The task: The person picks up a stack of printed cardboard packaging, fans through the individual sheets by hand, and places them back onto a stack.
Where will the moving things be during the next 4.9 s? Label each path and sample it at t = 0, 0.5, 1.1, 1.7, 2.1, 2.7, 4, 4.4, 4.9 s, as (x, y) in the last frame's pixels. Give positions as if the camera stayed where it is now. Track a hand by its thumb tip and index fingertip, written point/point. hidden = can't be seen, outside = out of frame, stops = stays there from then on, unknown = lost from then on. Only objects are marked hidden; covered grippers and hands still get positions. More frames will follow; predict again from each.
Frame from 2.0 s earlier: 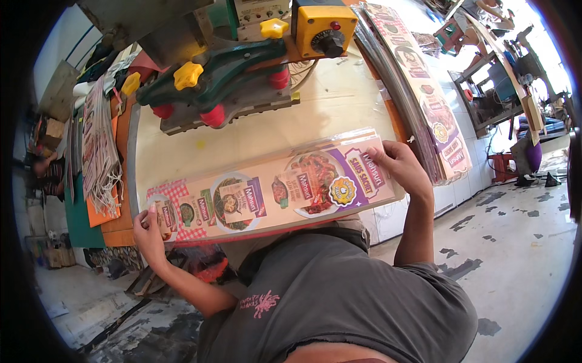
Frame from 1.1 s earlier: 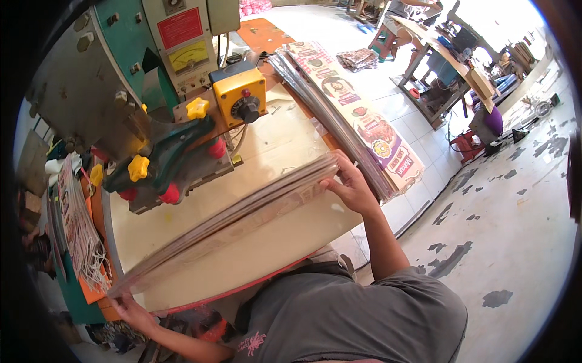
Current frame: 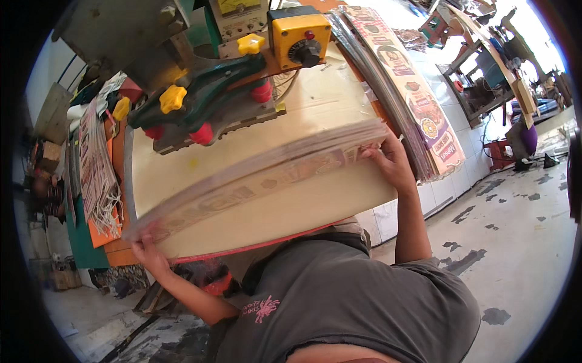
stack of printed Mahsuri cardboard strips: (256, 178) (265, 200) stops
printed Mahsuri cardboard strip with string: (407, 80) (407, 80) (407, 80) (407, 80) (410, 80) (412, 73) (265, 211) (207, 207) (189, 212)
left hand: (144, 232)/(141, 225) (154, 221)/(156, 223) (144, 227)/(146, 228) (153, 231)/(147, 229) (154, 231)/(149, 227) (151, 229)/(147, 227) (219, 294)/(193, 214) (177, 234)/(167, 214) (160, 240)/(159, 217)
right hand: (364, 151)/(366, 128) (359, 157)/(359, 154) (375, 153)/(381, 150) (426, 127)/(452, 122) (429, 127)/(455, 128) (461, 118)/(465, 126) (377, 173)/(376, 167) (390, 112)/(369, 106) (350, 139)/(332, 141)

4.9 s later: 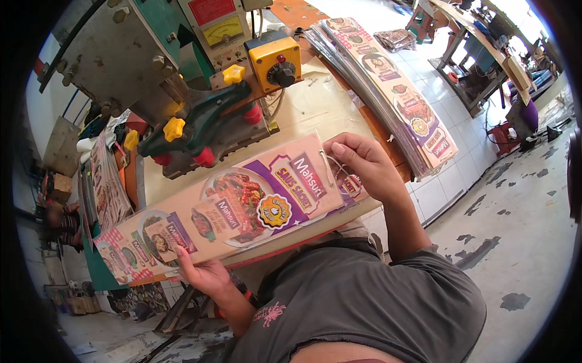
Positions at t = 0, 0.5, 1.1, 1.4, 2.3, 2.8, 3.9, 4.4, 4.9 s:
printed Mahsuri cardboard strip with string: (200, 227) (203, 228) (226, 204) (237, 197) (280, 207) (263, 210) stops
left hand: (174, 254)/(173, 234) (176, 251)/(179, 230) (202, 222)/(195, 206) (212, 215)/(210, 201) (268, 253)/(285, 248) (162, 255)/(155, 247) (168, 250)/(159, 247) (168, 253)/(161, 249) (168, 256)/(164, 251)
right hand: (337, 146)/(323, 150) (332, 165)/(334, 180) (349, 168)/(345, 162) (352, 165)/(351, 161) (383, 141)/(375, 138) (361, 151)/(358, 145) (347, 172)/(366, 166) (367, 153)/(375, 148) (413, 136)/(443, 120)

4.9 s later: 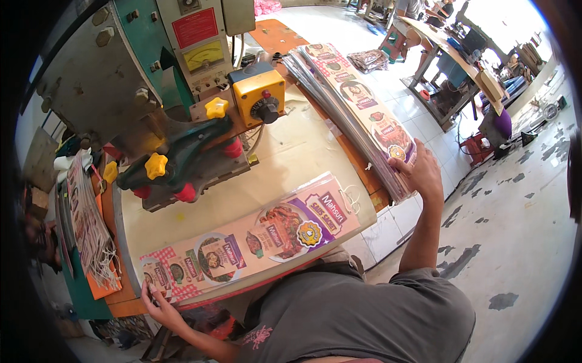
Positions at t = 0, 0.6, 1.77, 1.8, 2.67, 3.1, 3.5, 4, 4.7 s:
printed Mahsuri cardboard strip with string: (373, 111) (374, 109) (368, 109) (368, 109) (367, 104) (373, 103) (377, 100) (379, 100) (416, 86)
right hand: (389, 161)/(418, 142) (388, 159)/(424, 134) (402, 150)/(420, 147) (401, 151)/(418, 149) (405, 140)/(421, 144) (409, 137)/(424, 147) (413, 133)/(424, 146) (418, 134)/(427, 143) (455, 134)/(447, 144)

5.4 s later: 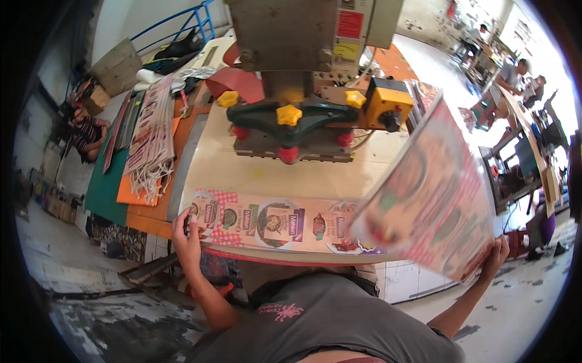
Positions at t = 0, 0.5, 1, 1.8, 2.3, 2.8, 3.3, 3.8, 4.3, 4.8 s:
printed Mahsuri cardboard strip with string: (441, 213) (390, 234) (346, 239) (313, 233) (309, 231) stops
printed Mahsuri cardboard strip with string: (426, 94) (426, 94) (426, 94) (426, 94) (426, 94) (426, 94) (452, 156) (445, 154) (465, 182) (476, 215)
left hand: (193, 219)/(190, 211) (171, 217)/(181, 207) (199, 224)/(189, 209) (192, 219)/(186, 209) (188, 220)/(182, 211) stops
right hand: (499, 239)/(495, 249) (451, 209)/(460, 220) (430, 219)/(442, 209) (415, 224)/(418, 216) (411, 225)/(414, 212) (479, 214)/(485, 214) (476, 218)/(483, 228) (502, 214)/(496, 213) (505, 241)/(500, 236) (500, 265)/(494, 252)

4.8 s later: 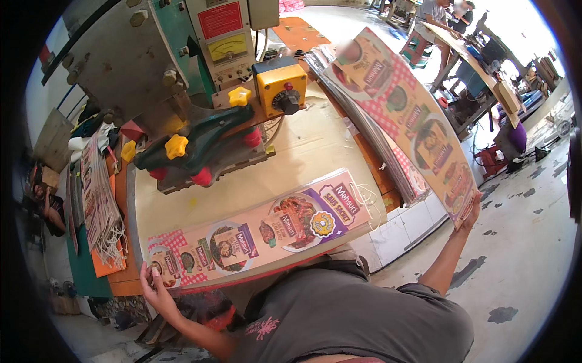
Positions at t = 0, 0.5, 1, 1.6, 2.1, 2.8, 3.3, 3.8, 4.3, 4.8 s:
printed Mahsuri cardboard strip with string: (435, 154) (403, 200) (317, 217) (198, 278) (179, 279) (181, 279) (172, 283) (183, 304) (195, 320) (215, 330)
left hand: (153, 272)/(146, 263) (132, 280)/(129, 269) (155, 326)/(158, 268) (172, 296)/(168, 278) (162, 301)/(159, 281) (164, 303)/(161, 286) (159, 312)/(153, 297) (150, 347)/(121, 310) (169, 350)/(179, 355) (185, 361)/outside
right hand: (481, 194)/(469, 183) (478, 179)/(470, 179) (437, 152)/(427, 159) (287, 204)/(278, 207) (281, 214)/(268, 212) (258, 262)/(247, 252) (254, 257)/(241, 259) (255, 237)/(252, 255) (250, 240)/(246, 254) (242, 280)/(240, 291)

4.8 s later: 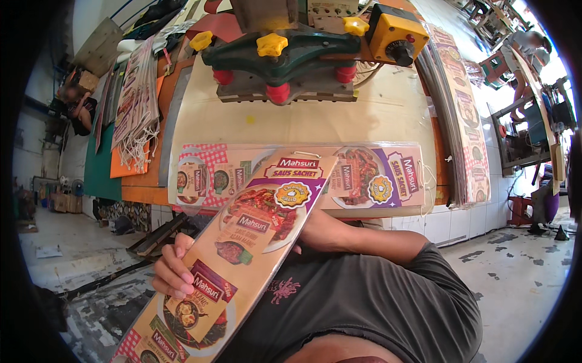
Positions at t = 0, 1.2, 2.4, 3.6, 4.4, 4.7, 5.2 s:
printed Mahsuri cardboard strip with string: (226, 265) (264, 200) (279, 201) stops
left hand: (181, 295)/(184, 298) (249, 242)/(243, 235) (270, 243)/(259, 230) (267, 245)/(263, 224) (268, 247)/(265, 225) (268, 247)/(266, 225) (265, 243)/(265, 226)
right hand: (277, 219)/(269, 229) (308, 200)/(297, 170) (321, 194)/(308, 171) stops

